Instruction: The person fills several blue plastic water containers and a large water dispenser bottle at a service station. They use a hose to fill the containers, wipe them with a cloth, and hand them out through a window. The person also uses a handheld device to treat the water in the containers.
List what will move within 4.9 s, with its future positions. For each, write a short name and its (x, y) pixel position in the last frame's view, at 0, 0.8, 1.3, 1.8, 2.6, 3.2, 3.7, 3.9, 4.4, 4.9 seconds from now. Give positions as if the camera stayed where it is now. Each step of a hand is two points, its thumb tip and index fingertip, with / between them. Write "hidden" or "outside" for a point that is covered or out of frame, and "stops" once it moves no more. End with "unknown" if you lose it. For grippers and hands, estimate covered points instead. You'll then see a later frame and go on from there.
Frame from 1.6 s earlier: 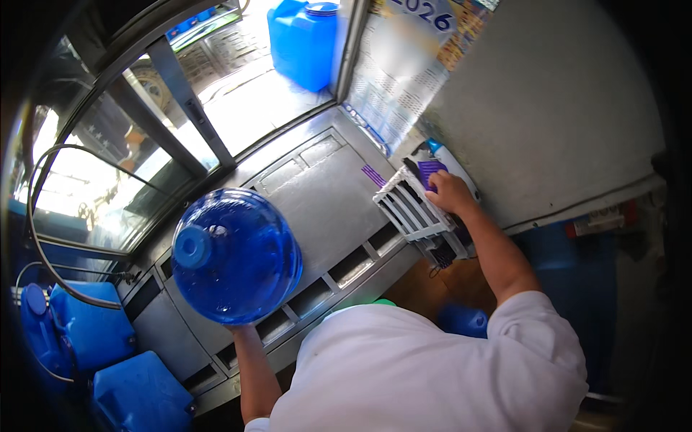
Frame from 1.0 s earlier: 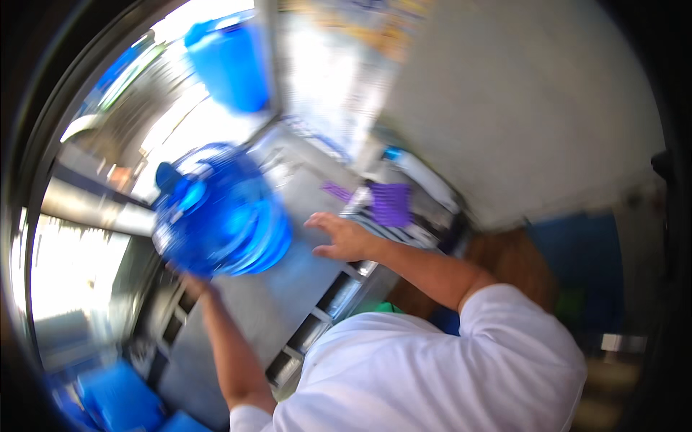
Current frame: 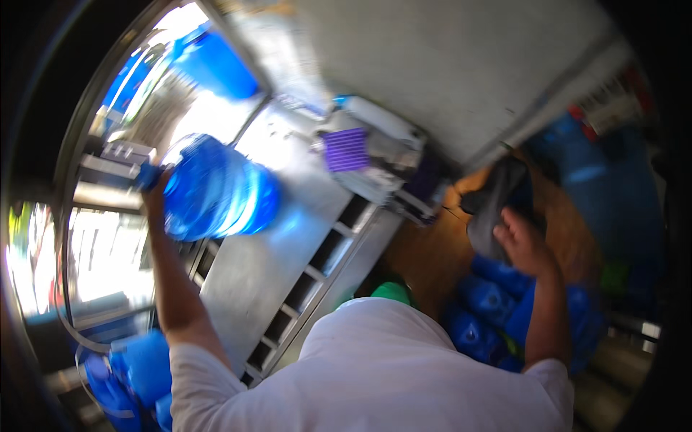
large round blue water bottle: (214, 192) (215, 196) (206, 199) (187, 201) (208, 213) (216, 218) (226, 232) (221, 231) (216, 236) (217, 225)
grey and blue cloth: (500, 205) (545, 238) (329, 252) (237, 190) (217, 175) (289, 199) (277, 181) (284, 191) (271, 190) (181, 190)
left hand: (164, 175)/(161, 175) (159, 176)/(156, 167) (335, 282)/(327, 264) (197, 239)/(175, 244) (145, 194)/(162, 188) (146, 197)/(174, 186) (174, 232)/(195, 218) (167, 205)/(191, 192) (174, 238)/(192, 225) (162, 249)/(173, 239)
right hand: (507, 213)/(511, 193) (569, 200)/(571, 200) (366, 258)/(360, 262) (202, 158)/(196, 135) (166, 182)/(163, 181) (260, 188)/(263, 181) (261, 179)/(264, 176) (258, 190)/(261, 187) (251, 189)/(254, 189) (163, 213)/(171, 212)

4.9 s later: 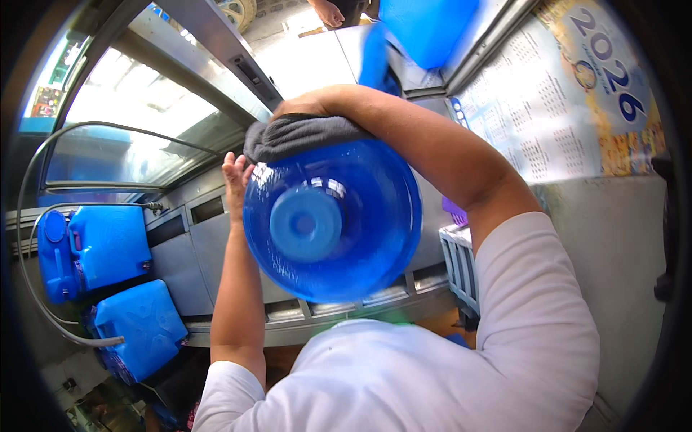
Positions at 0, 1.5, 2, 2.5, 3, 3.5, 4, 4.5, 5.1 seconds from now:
large round blue water bottle: (331, 216) (357, 81) (350, 1) (343, 7) (343, 7) (343, 7) (343, 7) (343, 7) hidden
grey and blue cloth: (314, 130) (343, 221) (371, 109) (363, 120) outside outside outside outside (552, 412)
left hand: (221, 167)/(237, 150) (338, 152)/(302, 111) (337, 41)/(302, 35) (353, 138)/(352, 121) (371, 332)/(393, 306) (414, 372)/(427, 364) (485, 398)/(488, 394) (511, 389)/(516, 378) (553, 333)/(553, 328)
right hand: (269, 142)/(273, 137) (369, 168)/(418, 136) (364, 74)/(405, 56) (374, 159)/(368, 147) (421, 359)/(421, 369) (483, 395)/(494, 399) (478, 395)/(489, 383) (513, 379)/(513, 376) (558, 316)/(555, 309)

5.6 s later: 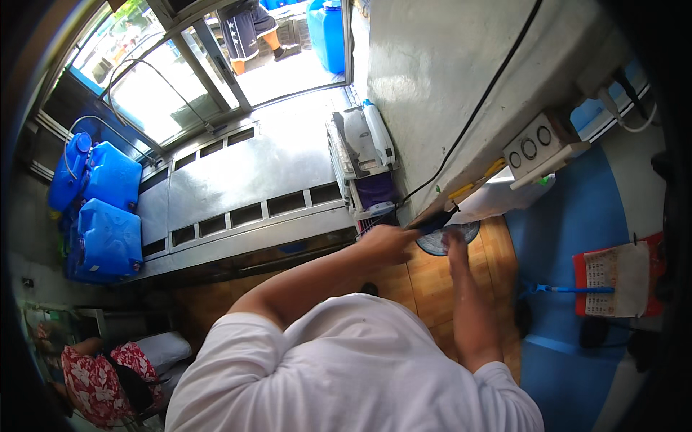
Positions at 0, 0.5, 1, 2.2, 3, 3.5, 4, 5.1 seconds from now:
grey and blue cloth: (435, 221) (403, 240) stops
large purple plastic seal: (339, 137) (339, 137) (339, 137) (282, 146) (400, 193) hidden hidden hidden
left hand: (405, 254)/(411, 237) (289, 282)/(297, 283) (248, 263)/(260, 268) (219, 271)/(219, 264) (211, 264)/(213, 255) (218, 292)/(217, 286) (213, 277)/(212, 269) (93, 223)/(91, 224)
right hand: (448, 233)/(444, 238) (368, 287)/(372, 283) (314, 163)/(321, 158) (290, 134)/(290, 133) (396, 204)/(397, 204) (384, 191)/(383, 204) (402, 196)/(403, 202) (171, 207)/(180, 198)

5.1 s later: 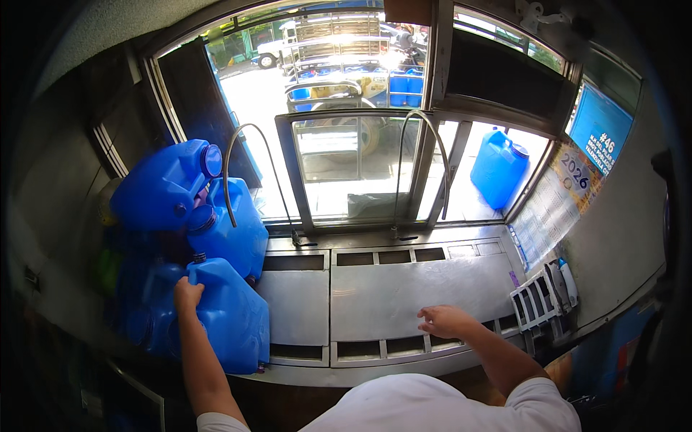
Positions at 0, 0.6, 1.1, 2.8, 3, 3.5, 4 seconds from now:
blue plastic jerrycan: hidden hidden hidden outside outside outside (544, 392)
left hand: (200, 285)/(190, 282) (198, 283)/(189, 279) (205, 282)/(196, 278) (420, 305)/(414, 283) (403, 299)/(397, 276) (363, 337)/(351, 312) (408, 344)/(406, 312)
right hand: (419, 329)/(421, 318) (402, 368)/(163, 390) (318, 372)/(158, 408) outside unknown

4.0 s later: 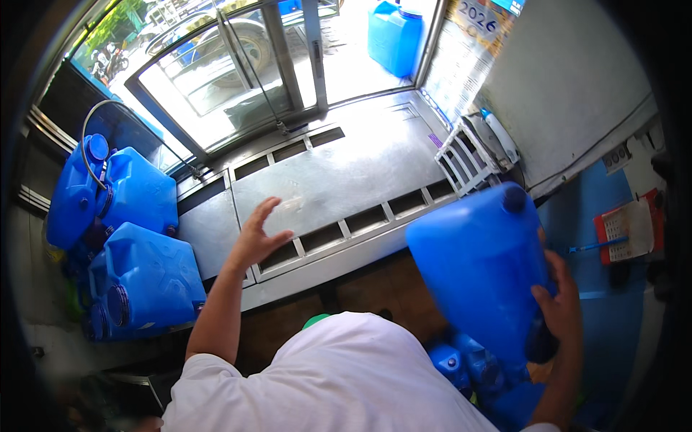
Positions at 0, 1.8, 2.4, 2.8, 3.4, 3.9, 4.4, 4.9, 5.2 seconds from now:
blue plastic jerrycan: (483, 270) (264, 169) (263, 163) (261, 158) (264, 144) (266, 145) (269, 149) (282, 147) (282, 152)
round dark blue jerrycan lid: (542, 341) (271, 183) (299, 92) (349, 166) stops
left hand: (287, 236)/(275, 203) (301, 223)/(243, 192) (302, 210)/(242, 181) (291, 207)/(234, 182) (292, 181)/(237, 159) (294, 188)/(239, 163) (286, 183)/(239, 162) (284, 179)/(248, 157) (275, 174)/(243, 157)
right hand: (533, 291)/(543, 257) (316, 92)/(301, 77) (315, 99)/(298, 93) (337, 158)/(333, 154) (298, 125)/(302, 131) (290, 130)/(295, 124) (307, 137)/(304, 135) (322, 148)/(316, 148) (382, 220)/(382, 215)

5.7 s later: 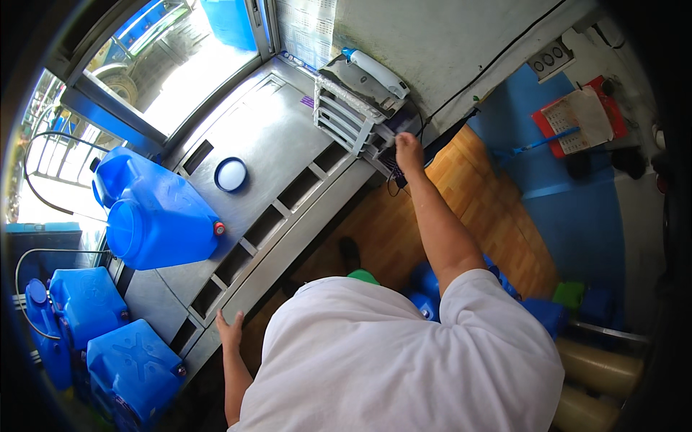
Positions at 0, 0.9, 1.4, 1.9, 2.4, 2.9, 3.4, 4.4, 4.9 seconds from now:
small purple plastic seal: hidden hidden (368, 153) (296, 204) (241, 236) (226, 236) (221, 222) stops
left hand: (240, 313)/(218, 309) (281, 314)/(262, 312) (318, 223)/(306, 214) (295, 214)/(295, 212) (240, 246)/(244, 248) (233, 244)/(236, 247) (231, 244)/(233, 245) (222, 238)/(224, 241) (285, 259)/(280, 230)
right hand: (396, 135)/(397, 136) (385, 146)/(386, 141) (377, 153)/(371, 154) (306, 199)/(301, 190) (257, 234)/(260, 231) (232, 232)/(235, 233) (220, 239)/(224, 242) (424, 372)/(423, 374) (400, 378)/(402, 381)

